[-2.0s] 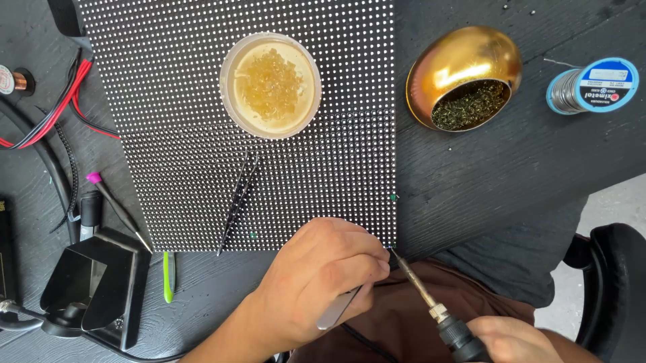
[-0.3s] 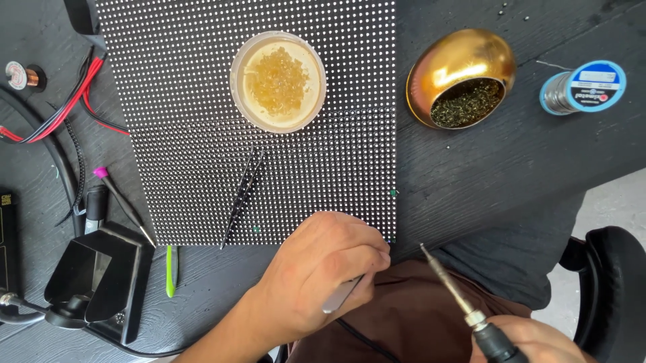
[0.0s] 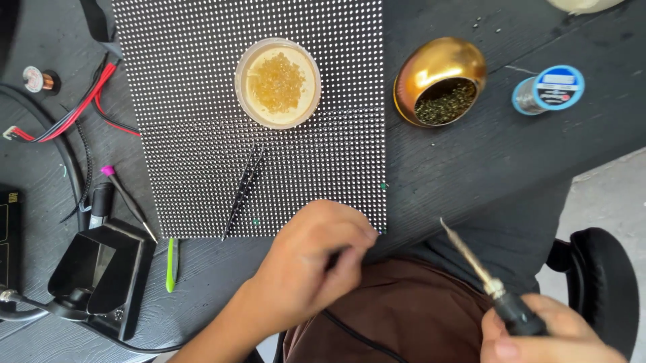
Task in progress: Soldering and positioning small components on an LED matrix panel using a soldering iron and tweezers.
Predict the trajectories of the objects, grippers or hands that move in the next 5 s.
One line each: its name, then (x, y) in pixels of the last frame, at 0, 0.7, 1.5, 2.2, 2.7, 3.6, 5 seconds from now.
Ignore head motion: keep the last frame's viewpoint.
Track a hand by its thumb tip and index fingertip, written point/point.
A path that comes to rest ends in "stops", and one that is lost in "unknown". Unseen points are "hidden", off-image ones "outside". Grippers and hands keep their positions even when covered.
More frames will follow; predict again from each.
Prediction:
black-handled soldering iron: (508, 306) (644, 307) outside outside outside outside outside
silver curved tweezers: (339, 254) (396, 143) (376, 177) (309, 166) stops
blue solder wire spool: (549, 91) (549, 91) (549, 91) (549, 91) (611, 105) (472, 310) (426, 72)
left hand: (358, 245)/(365, 242) (452, 221)/(482, 169) (364, 226)/(336, 243) (580, 210)/(617, 172) outside outside (547, 116)/(547, 110)
right hand: (496, 333)/(480, 319) outside/(574, 270) outside outside outside outside outside/(559, 260)

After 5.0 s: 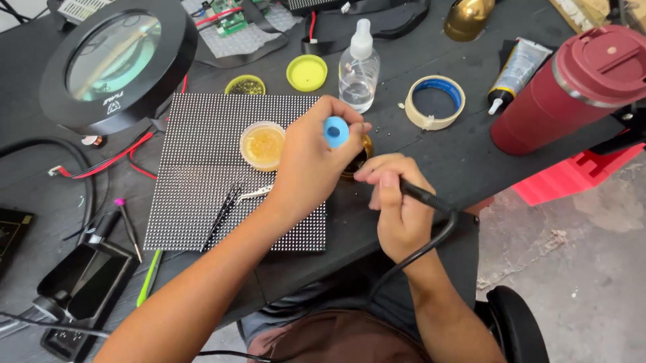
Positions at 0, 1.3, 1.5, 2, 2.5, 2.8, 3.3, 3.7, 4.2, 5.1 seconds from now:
black-handled soldering iron: (404, 187) (487, 241) (488, 241) (488, 244) (489, 245) (488, 245) (486, 246) (489, 248) (492, 249) (486, 250)
blue solder wire spool: (336, 132) (366, 242) (368, 243) (369, 243) (369, 245) (368, 246) (364, 246) (352, 221) (366, 242) (365, 242)
left hand: (359, 131)/(356, 127) (402, 219)/(393, 218) (402, 217)/(393, 217) (401, 215)/(394, 216) (402, 217)/(394, 219) (401, 218)/(394, 219) (397, 218)/(390, 218) (386, 206)/(375, 199) (403, 221)/(398, 221) (399, 220)/(394, 221)
right hand: (394, 174)/(369, 182) (549, 248)/(528, 263) (547, 248)/(525, 261) (549, 250)/(528, 262) (552, 252)/(532, 268) (552, 252)/(530, 268) (551, 253)/(527, 268) (558, 259)/(529, 271) (561, 262)/(533, 273) (555, 262)/(527, 274)

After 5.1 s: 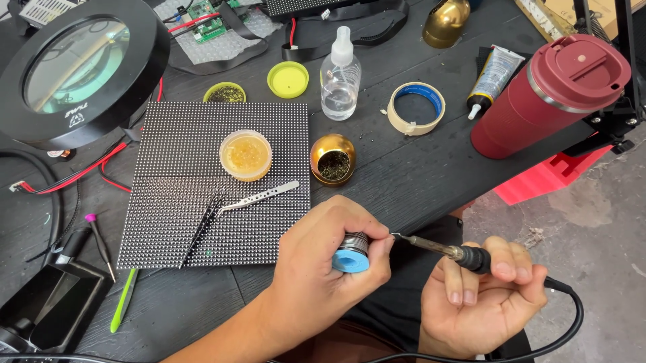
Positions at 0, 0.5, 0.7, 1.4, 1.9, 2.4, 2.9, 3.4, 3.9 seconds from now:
black-handled soldering iron: (472, 259) (474, 258) (478, 260) (486, 282) (466, 285) (368, 295) (345, 278) (338, 272) (336, 268)
silver curved tweezers: (259, 197) (259, 197) (259, 197) (259, 197) (281, 188) (278, 217) (277, 235) stops
blue solder wire spool: (351, 253) (348, 249) (345, 222) (388, 183) (376, 179) stops
left hand: (385, 234)/(380, 236) (383, 230)/(375, 230) (378, 223)/(370, 202) (370, 207)/(382, 208) (257, 204)/(261, 206) (280, 214)/(285, 203) (287, 229)/(292, 224) stops
right hand: (539, 269)/(513, 283) (542, 270)/(515, 282) (547, 276)/(521, 286) (572, 358)/(532, 330) (506, 356)/(497, 327) (378, 347)/(383, 340) (349, 294)/(336, 305) (341, 286)/(332, 299) (339, 280)/(329, 296)

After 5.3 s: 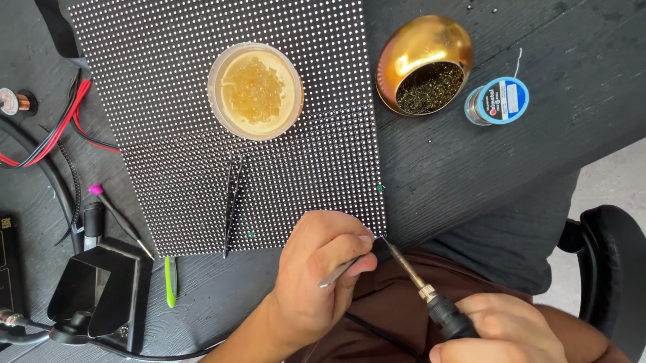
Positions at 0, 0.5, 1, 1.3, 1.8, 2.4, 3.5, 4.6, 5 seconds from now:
black-handled soldering iron: (443, 312) (443, 312) (443, 312) (451, 317) (529, 358) outside outside (300, 328) (307, 321)
silver curved tweezers: (343, 267) (344, 267) (344, 267) (343, 270) (315, 279) outside (435, 258) (423, 265) (420, 264)
left hand: (364, 260)/(364, 245) (364, 259)/(364, 245) (363, 260)/(363, 245) (363, 261)/(364, 245) (334, 287)/(342, 272) outside outside (283, 343)/(303, 338) (296, 328)/(308, 331)
right hand: (452, 353)/(434, 351) (450, 355)/(433, 356) (452, 355)/(432, 359) outside/(444, 358) outside outside (394, 263)/(378, 245) (390, 267)/(358, 256) (389, 267)/(359, 257)

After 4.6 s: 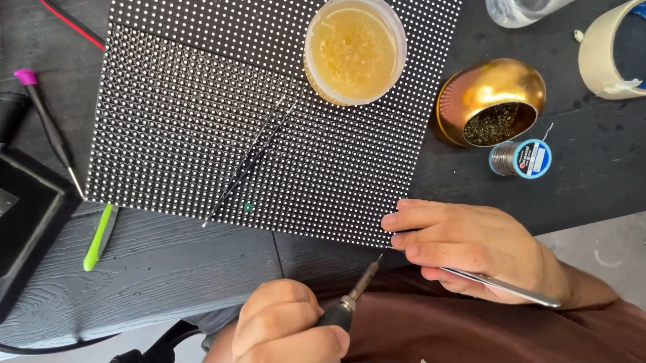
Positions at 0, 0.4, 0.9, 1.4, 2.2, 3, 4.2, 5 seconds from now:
black-handled soldering iron: (337, 319) (342, 313) (347, 305) (348, 306) stops
left hand: (318, 333)/(336, 331) (327, 319)/(342, 325) (337, 319)/(349, 319) (335, 318)/(351, 320) (341, 315)/(357, 323) (343, 311)/(358, 324) stops

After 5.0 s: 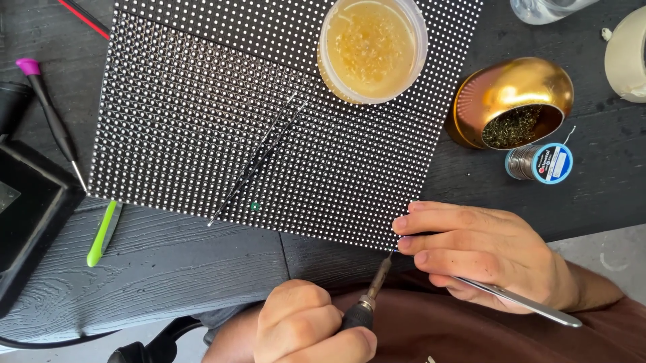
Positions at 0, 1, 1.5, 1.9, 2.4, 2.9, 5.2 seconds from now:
black-handled soldering iron: (358, 318) (359, 318) (344, 344) (258, 358) outside outside outside
silver curved tweezers: (488, 287) (487, 288) (493, 291) (558, 295) (620, 271) (560, 328) hidden
left hand: (353, 320)/(368, 336) (356, 323)/(369, 337) (339, 341)/outside outside outside outside unknown
right hand: (436, 278)/(424, 265) (436, 279)/(422, 264) (438, 281)/(425, 265) (510, 302)/(483, 274) (575, 301)/(526, 280) (573, 320)/(525, 305) unknown

